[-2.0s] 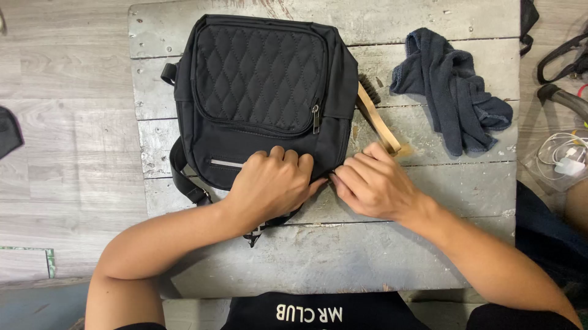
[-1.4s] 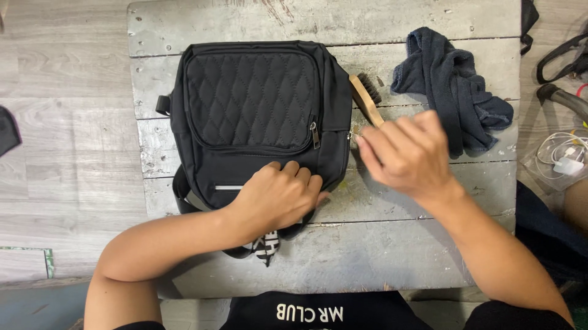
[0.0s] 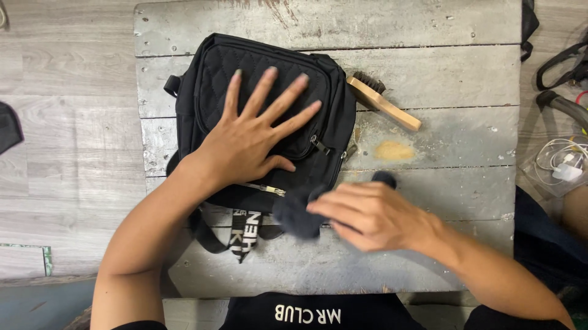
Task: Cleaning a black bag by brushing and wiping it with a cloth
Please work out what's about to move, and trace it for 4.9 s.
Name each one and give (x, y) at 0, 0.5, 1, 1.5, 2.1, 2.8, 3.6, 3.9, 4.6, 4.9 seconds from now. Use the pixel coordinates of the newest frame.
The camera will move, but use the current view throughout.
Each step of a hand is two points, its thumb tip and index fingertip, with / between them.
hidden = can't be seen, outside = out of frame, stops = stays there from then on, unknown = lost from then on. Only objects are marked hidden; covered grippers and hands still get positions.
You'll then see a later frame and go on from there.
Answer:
black quilted backpack: (265, 124) (267, 121) (264, 138) (266, 139) (267, 137) (267, 134) (271, 135) (250, 115) (292, 113) (270, 110)
dark blue-gray cloth: (317, 207) (396, 124) (361, 128) (339, 169) (342, 161) (325, 183) (462, 88) stops
wooden brush: (382, 102) (382, 102) (382, 102) (382, 102) (382, 102) (382, 102) (382, 102) (404, 90) (420, 97) (423, 94)
left hand: (295, 173)/(319, 105) (323, 133)/(312, 49) (316, 168)/(316, 75) (313, 170)/(316, 75) (312, 165)/(312, 69) (313, 164)/(310, 64) (294, 137)/(278, 46) (262, 67)/(199, 43) (302, 144)/(309, 71) (272, 96)/(246, 54)
right hand: (331, 218)/(312, 210) (399, 132)/(397, 115) (367, 142)/(352, 146) (341, 186)/(330, 186) (348, 163)/(333, 171) (327, 194)/(320, 196) (395, 106)/(416, 79) (417, 101)/(424, 97) (426, 112)/(438, 105) (431, 110)/(441, 104)

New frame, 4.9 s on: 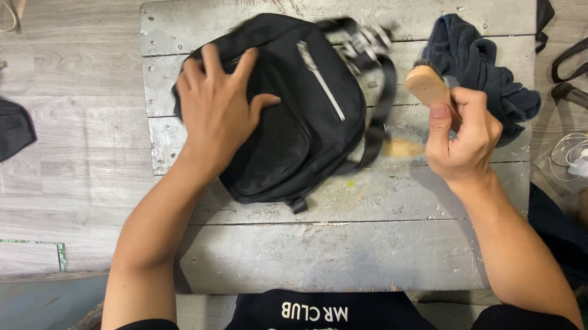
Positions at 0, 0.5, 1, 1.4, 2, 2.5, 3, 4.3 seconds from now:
black quilted backpack: (274, 108) (265, 97) (262, 98) (262, 94) (274, 108) (278, 116) (277, 116) (269, 100)
wooden brush: (431, 90) (318, 172) (330, 142) (315, 161) (356, 124) (319, 182) (359, 122) (291, 204)
left hand: (276, 94)/(250, 52) (308, 113)/(313, 94) (309, 116)/(313, 115) (308, 103)/(307, 110) (300, 120)/(303, 124) (301, 134)/(306, 136) (302, 134)/(308, 136) (298, 97)/(299, 113)
right hand: (440, 107)/(450, 101) (320, 177)/(319, 159) (338, 146)/(339, 129) (311, 163)/(321, 145) (357, 142)/(362, 109) (327, 187)/(325, 165) (366, 142)/(367, 114) (307, 195)/(297, 197)

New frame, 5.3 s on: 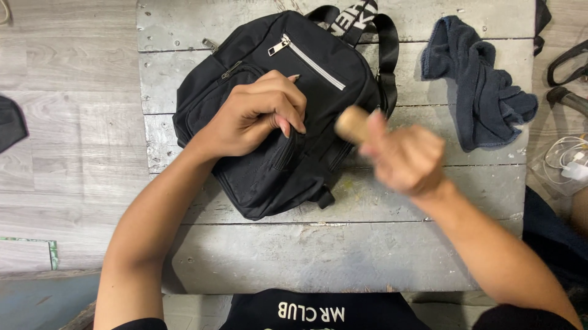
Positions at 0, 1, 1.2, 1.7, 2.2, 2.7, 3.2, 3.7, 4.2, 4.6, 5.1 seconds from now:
black quilted backpack: (277, 114) (276, 118) (278, 115) (276, 105) (272, 101) (272, 97) (271, 100) (268, 91) (265, 89) (255, 97) (270, 113)
wooden brush: (358, 127) (352, 131) (316, 179) (318, 171) (326, 156) (295, 207) (369, 137) (326, 152) (318, 159) (369, 113) (383, 100)
left hand: (296, 127)/(302, 132) (292, 134)/(301, 138) (293, 130)/(303, 134) (301, 117)/(307, 123) (303, 109)/(309, 112) (302, 99)/(305, 112) (318, 176)/(338, 127) (315, 133)/(331, 85) (296, 125)/(293, 68) (261, 93)/(230, 76) (249, 99)/(207, 108)
right hand: (367, 144)/(365, 119) (363, 145)/(360, 116) (326, 187)/(322, 166) (336, 180)/(330, 170) (340, 162)/(329, 138) (310, 196)/(303, 199) (380, 158)/(384, 129) (333, 168)/(335, 142) (327, 171)/(326, 151) (375, 134)/(381, 105) (386, 121)/(398, 91)

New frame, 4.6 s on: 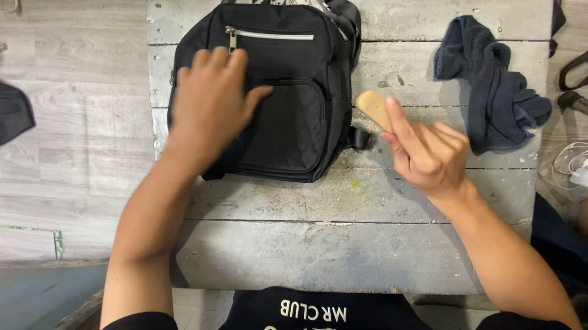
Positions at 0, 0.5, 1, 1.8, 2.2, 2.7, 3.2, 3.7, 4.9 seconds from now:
black quilted backpack: (263, 92) (277, 108) (275, 112) (276, 109) (276, 110) (303, 144) (311, 152) stops
wooden brush: (379, 111) (393, 98) (315, 181) (304, 190) (304, 192) (338, 134) (314, 159) (313, 172) (351, 114)
left hand: (269, 88)/(238, 70) (256, 93)/(214, 101) (302, 80)/(271, 79) (281, 62)/(258, 77) (282, 64)/(260, 78) (298, 98)/(289, 116) (307, 102)/(291, 131) (310, 106)/(281, 127) (305, 102)/(286, 134)
right hand: (384, 132)/(391, 103) (396, 119)/(409, 89) (326, 191)/(321, 171) (319, 200)/(311, 184) (320, 200)/(311, 186) (357, 149)/(350, 128) (331, 170)/(318, 153) (331, 186)/(314, 163) (366, 137)/(358, 113)

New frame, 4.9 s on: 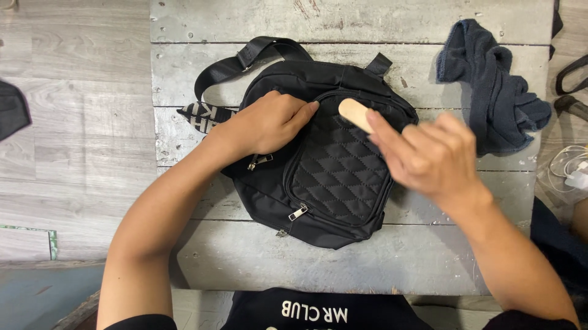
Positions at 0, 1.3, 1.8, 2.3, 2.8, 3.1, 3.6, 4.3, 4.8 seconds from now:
black quilted backpack: (319, 153) (318, 150) (319, 138) (313, 132) (314, 131) (318, 145) stops
wooden brush: (360, 116) (342, 144) (379, 110) (333, 174) (317, 177) (307, 179) (339, 131) (319, 169) (372, 118)
left hand: (313, 104)/(293, 135) (323, 109)/(289, 128) (317, 103)/(294, 116) (312, 98)/(290, 105) (311, 93)/(287, 105) (317, 109)/(293, 119) (320, 109)/(301, 121) (323, 108)/(302, 121) (326, 118)/(298, 119)
right hand: (375, 140)/(367, 116) (364, 151)/(357, 134) (393, 125)/(394, 109) (358, 190)/(345, 171) (339, 190)/(324, 174) (331, 192)/(314, 172) (362, 142)/(342, 120) (343, 182)/(329, 165) (391, 129)/(382, 114)

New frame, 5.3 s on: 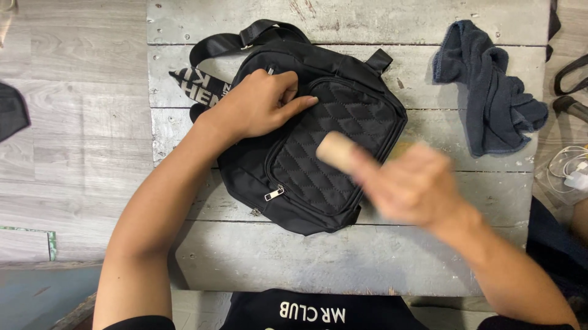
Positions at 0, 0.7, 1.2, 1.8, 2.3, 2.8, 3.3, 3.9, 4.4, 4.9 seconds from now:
black quilted backpack: (309, 137) (305, 132) (303, 131) (303, 130) (295, 125) (296, 126) (309, 150) stops
dark blue-gray cloth: (485, 89) (485, 89) (485, 89) (485, 89) (485, 89) (485, 89) (356, 108) (325, 125) (337, 122) (365, 120)
wooden brush: (340, 153) (379, 111) (325, 178) (370, 126) (453, 80) (400, 99) stops
left hand: (315, 101)/(285, 105) (308, 94)/(278, 100) (307, 93)/(277, 98) (305, 92)/(274, 97) (295, 83)/(265, 91) (293, 88)/(272, 94) (308, 105)/(288, 119) (300, 101)/(298, 115) stops
right hand: (357, 170)/(351, 147) (396, 129)/(395, 112) (350, 194)/(337, 178) (393, 140)/(383, 127) (446, 97)/(464, 69) (451, 83)/(510, 34) (375, 115)/(370, 97) (329, 121)/(319, 106) (340, 122)/(337, 107) (344, 122)/(338, 115)

